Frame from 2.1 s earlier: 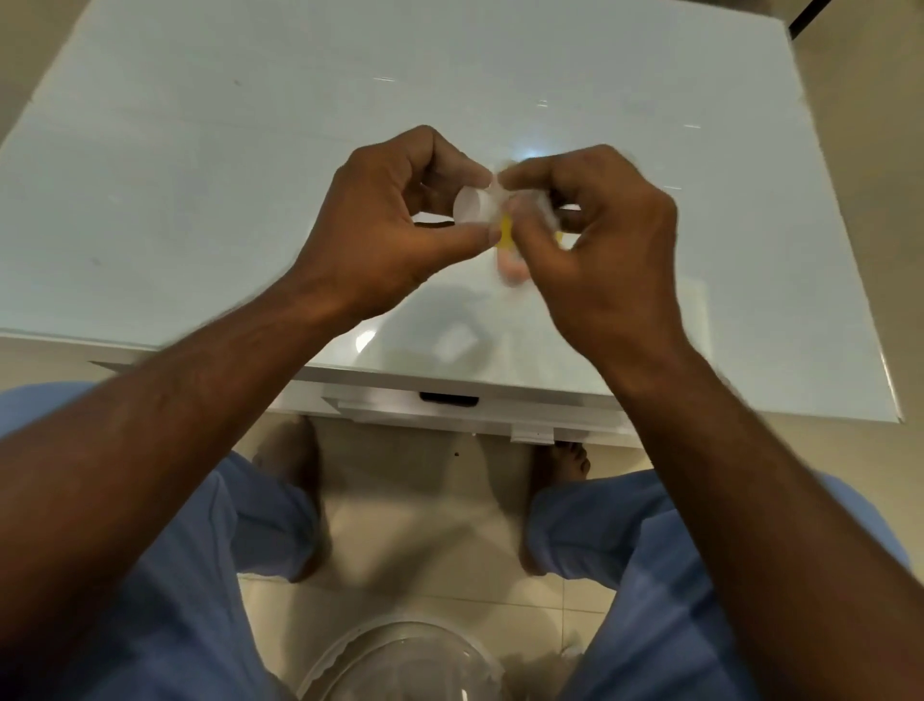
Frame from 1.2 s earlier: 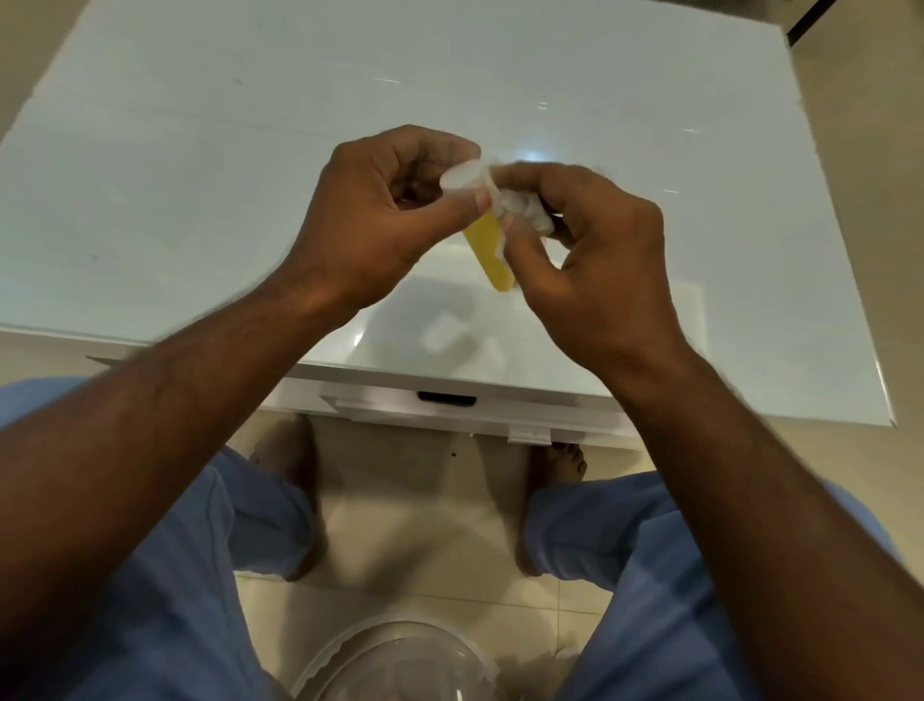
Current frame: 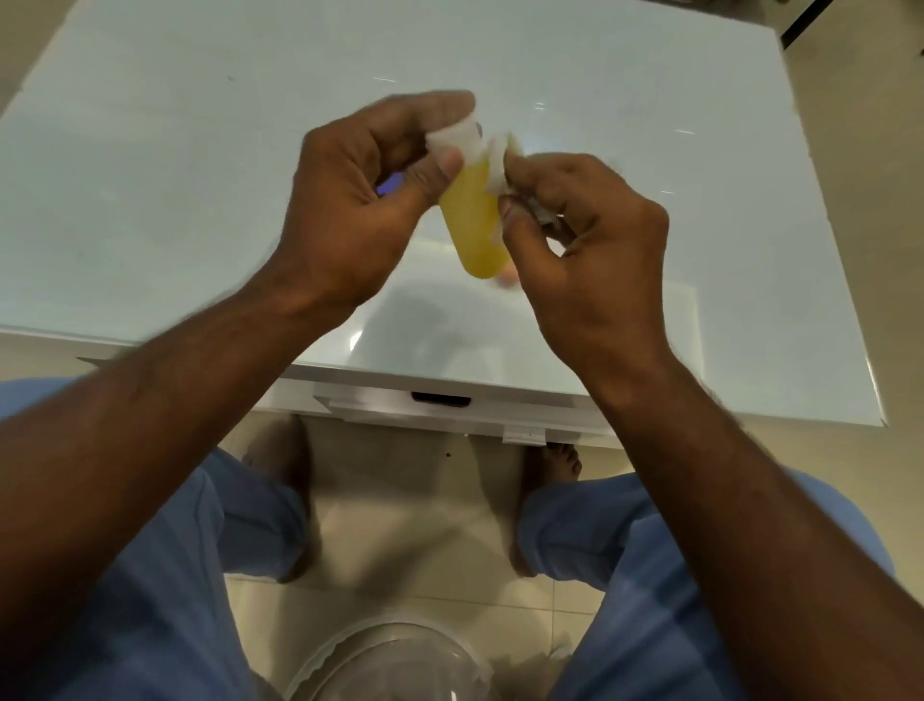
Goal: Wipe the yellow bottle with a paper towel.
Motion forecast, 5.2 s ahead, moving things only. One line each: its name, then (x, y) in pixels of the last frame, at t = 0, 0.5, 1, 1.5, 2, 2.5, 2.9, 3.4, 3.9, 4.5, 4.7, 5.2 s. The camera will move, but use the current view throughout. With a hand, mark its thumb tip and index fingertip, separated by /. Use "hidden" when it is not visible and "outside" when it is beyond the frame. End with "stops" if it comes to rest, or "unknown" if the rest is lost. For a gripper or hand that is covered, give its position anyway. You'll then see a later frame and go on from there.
yellow bottle with white cap: (471, 207) (451, 159) (483, 244) (475, 282) (468, 238) (500, 236) (481, 137) (511, 170) (490, 215) (494, 223) (504, 164) (509, 173)
crumpled white paper towel: (508, 176) (507, 203) (506, 154) (505, 185) (500, 161) (516, 152) (572, 148) (611, 136) (554, 187) (554, 184) (497, 221) (616, 148)
left hand: (453, 157)/(451, 107) (425, 123)/(417, 76) (480, 196)/(482, 177) (524, 242)/(490, 155) (486, 182)/(470, 141) (463, 163)/(485, 149) (407, 84)/(443, 154) (463, 148)/(481, 246) (459, 165)/(461, 230) (464, 181)/(434, 266) (461, 178)/(438, 268) (488, 210)/(464, 187)
right hand: (522, 201)/(517, 165) (523, 217)/(515, 187) (521, 181)/(522, 137) (539, 188)/(514, 174) (537, 181)/(521, 148) (545, 179)/(530, 138) (578, 164)/(565, 125) (590, 150)/(609, 111) (547, 210)/(535, 177) (552, 189)/(542, 154) (496, 224)/(481, 190) (618, 139)/(618, 105)

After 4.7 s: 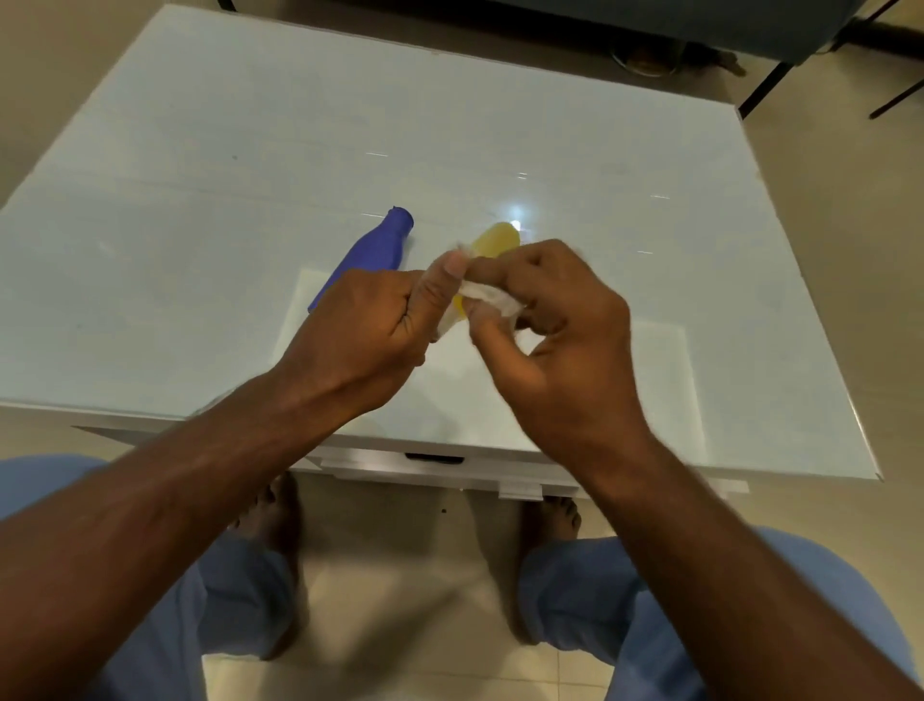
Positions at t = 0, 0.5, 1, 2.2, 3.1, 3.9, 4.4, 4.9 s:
yellow bottle with white cap: (491, 244) (495, 253) (490, 289) (480, 235) (478, 230) (494, 253) (494, 237) (539, 218)
crumpled white paper towel: (485, 296) (594, 229) (533, 263) (451, 284) (510, 248) (580, 255) (509, 289) (477, 295)
left hand: (450, 260)/(430, 337) (476, 288)/(453, 264) (487, 306)/(463, 309) (434, 232)/(442, 318) (425, 216)/(432, 305) (436, 233)/(440, 320) (479, 284)/(447, 317) (484, 304)/(448, 327)
right hand: (484, 299)/(469, 269) (596, 221)/(594, 191) (526, 278)/(516, 248) (470, 305)/(469, 272) (513, 255)/(515, 243) (558, 245)/(559, 221) (502, 282)/(496, 261) (487, 285)/(483, 268)

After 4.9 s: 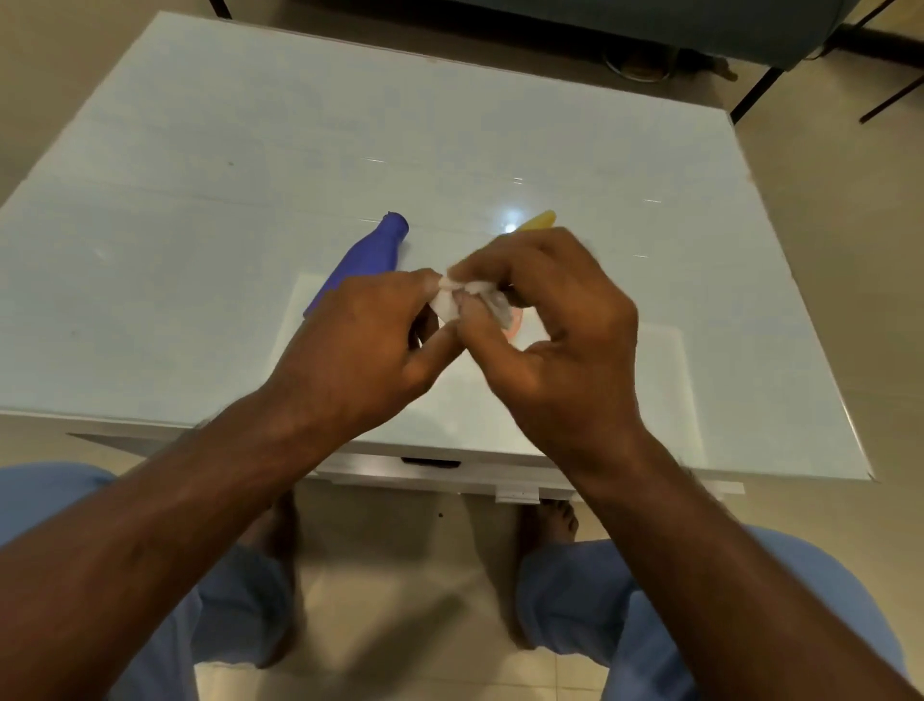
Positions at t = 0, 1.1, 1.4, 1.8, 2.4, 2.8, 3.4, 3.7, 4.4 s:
yellow bottle with white cap: (531, 224) (474, 265) (485, 267) (478, 259) (488, 265) (482, 250) (467, 256) (472, 262) (510, 323)
crumpled white paper towel: (471, 301) (509, 289) (535, 267) (518, 279) (533, 262) (525, 269) (546, 264) (571, 261) (467, 301)
left hand: (478, 309)/(442, 332) (450, 264)/(454, 335) (462, 269)/(461, 337) (465, 261)/(484, 337) (464, 271)/(475, 349) (465, 271)/(464, 348) (441, 294)/(428, 247) (432, 299)/(428, 238) (479, 319)/(481, 272)
right hand: (481, 290)/(476, 273) (508, 290)/(506, 271) (529, 267)/(532, 251) (515, 278)/(513, 263) (532, 257)/(531, 247) (523, 269)/(519, 256) (545, 257)/(544, 240) (566, 246)/(569, 228) (473, 299)/(464, 277)

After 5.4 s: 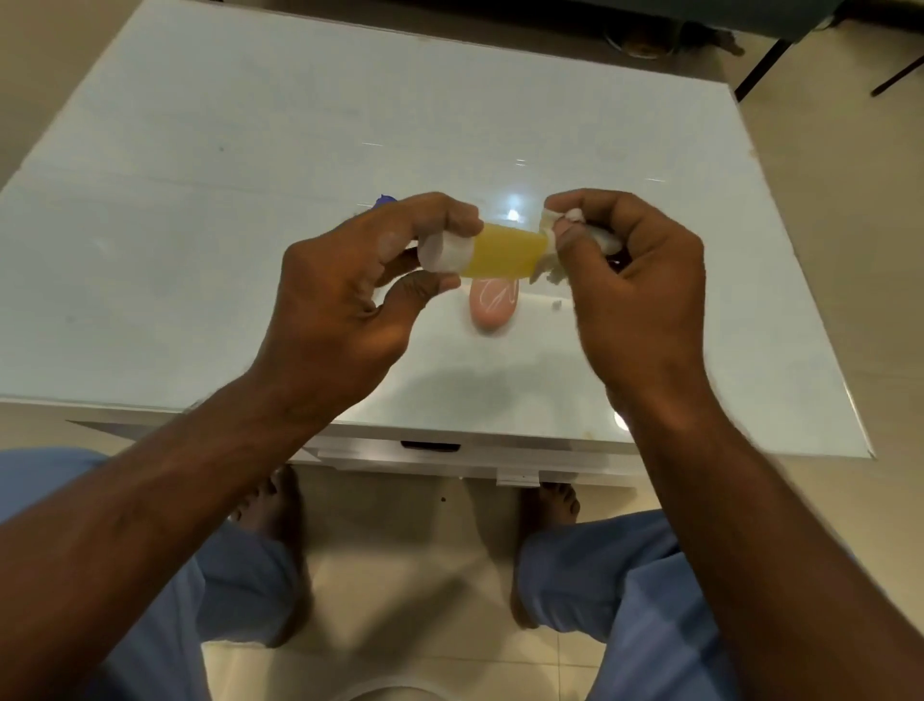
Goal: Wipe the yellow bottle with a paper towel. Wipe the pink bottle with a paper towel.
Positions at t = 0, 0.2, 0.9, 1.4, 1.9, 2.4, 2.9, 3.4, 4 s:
yellow bottle with white cap: (492, 252) (496, 232) (426, 268) (420, 321) (421, 285) (424, 284) (429, 294) stops
crumpled white paper towel: (567, 240) (572, 232) (563, 260) (473, 369) (479, 359) (485, 349) (491, 340) (546, 297) (603, 256)
pink bottle: (494, 298) (494, 298) (494, 298) (494, 298) (494, 298) (494, 298) (494, 298) (494, 298) (535, 285)
blue bottle: (381, 205) (381, 205) (381, 205) (381, 205) (365, 251) (372, 260) (373, 262) (372, 239) (372, 239)
left hand: (452, 270)/(457, 212) (446, 260)/(435, 203) (389, 248)/(414, 207) (385, 289)/(418, 238) (384, 313)/(376, 254) (409, 335)/(387, 254) (404, 338)/(388, 254) (436, 337)/(390, 234) (524, 324)/(526, 227)
right hand: (571, 226)/(552, 206) (578, 222)/(577, 195) (579, 249)/(578, 229) (455, 358)/(424, 334) (449, 367)/(427, 310) (444, 362)/(437, 311) (466, 338)/(456, 293) (564, 271)/(543, 238) (618, 230)/(612, 217)

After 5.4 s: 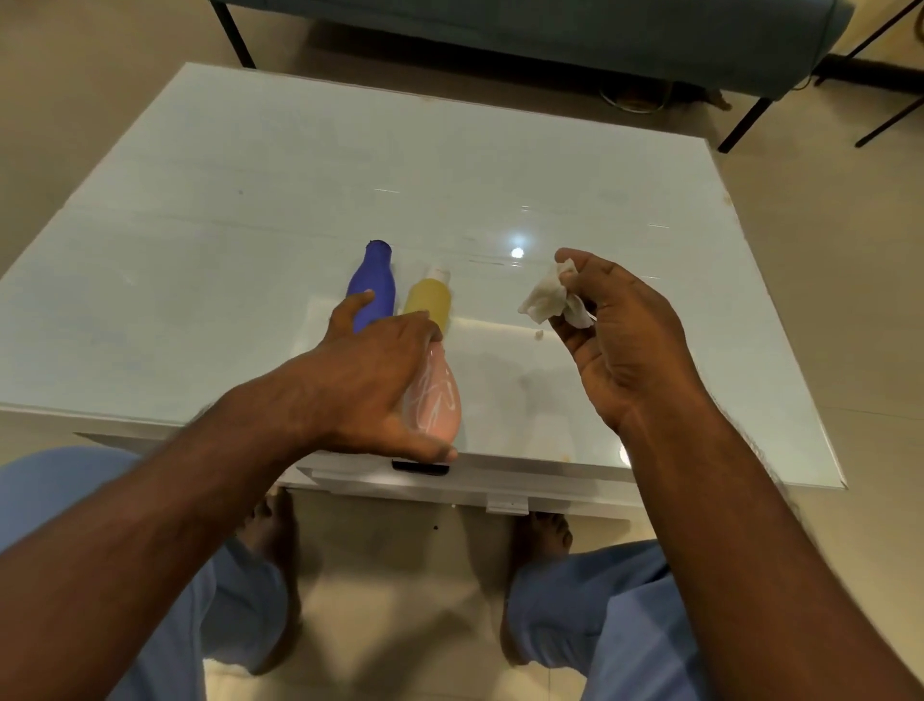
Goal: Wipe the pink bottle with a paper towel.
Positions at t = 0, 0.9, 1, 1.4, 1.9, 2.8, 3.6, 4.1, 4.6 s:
crumpled white paper towel: (556, 296) (495, 323) (493, 322) (481, 303) (449, 315) (409, 390) (453, 328) (496, 294) (487, 311)
pink bottle: (433, 390) (445, 314) (444, 311) (427, 319) (430, 341) (431, 318) (408, 296) (427, 314) (434, 318)
left hand: (462, 448)/(441, 339) (476, 390)/(434, 226) (475, 387)/(436, 229) (461, 402)/(441, 254) (472, 409)/(451, 291) (464, 410)/(442, 330) (456, 367)/(433, 243) (471, 407)/(448, 249) (467, 420)/(446, 233)
right hand: (565, 272)/(559, 261) (485, 312)/(477, 290) (489, 309)/(477, 288) (474, 302)/(482, 284) (468, 317)/(455, 293) (427, 382)/(410, 375) (462, 331)/(444, 305) (507, 286)/(491, 258) (495, 295)/(469, 287)

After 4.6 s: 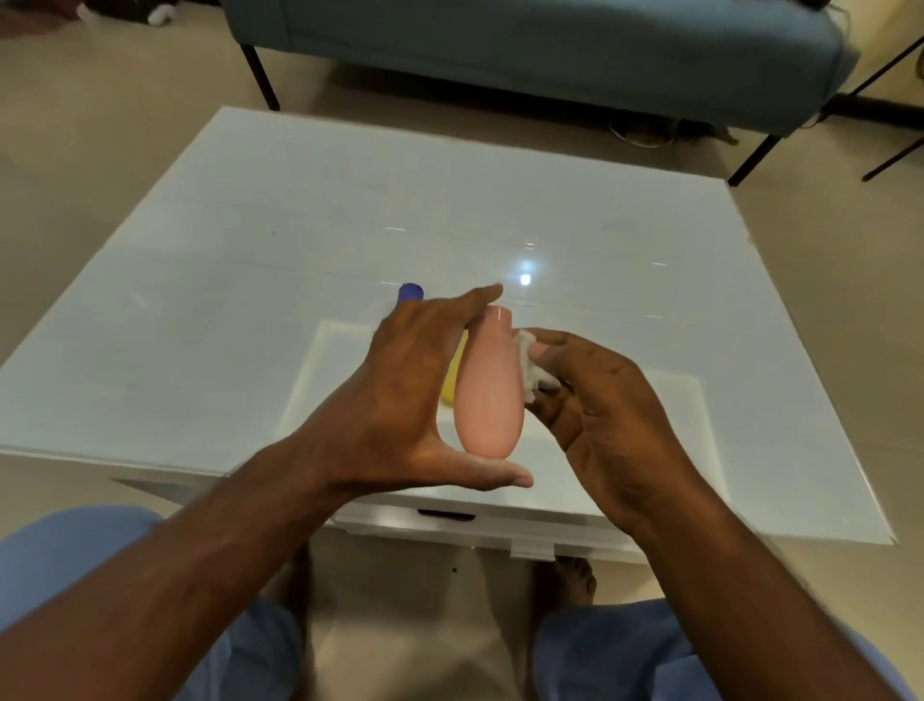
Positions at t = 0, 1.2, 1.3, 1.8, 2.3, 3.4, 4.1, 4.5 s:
crumpled white paper towel: (533, 367) (531, 367) (511, 395) (541, 340) (511, 400) (541, 358) (538, 364) (540, 352)
pink bottle: (489, 383) (496, 371) (491, 356) (494, 366) (466, 328) (487, 352) (483, 351) (488, 338)
left hand: (522, 488)/(497, 293) (544, 456)/(501, 305) (535, 448)/(494, 306) (534, 418)/(490, 300) (498, 367)/(474, 288) (529, 426)/(487, 297) (523, 391)/(494, 313) (509, 368)/(492, 295)
right hand: (541, 351)/(515, 344) (524, 372)/(519, 351) (526, 396)/(503, 371) (538, 347)/(542, 306) (514, 377)/(505, 357) (531, 349)/(533, 333) (532, 347)/(530, 328) (549, 345)/(540, 314)

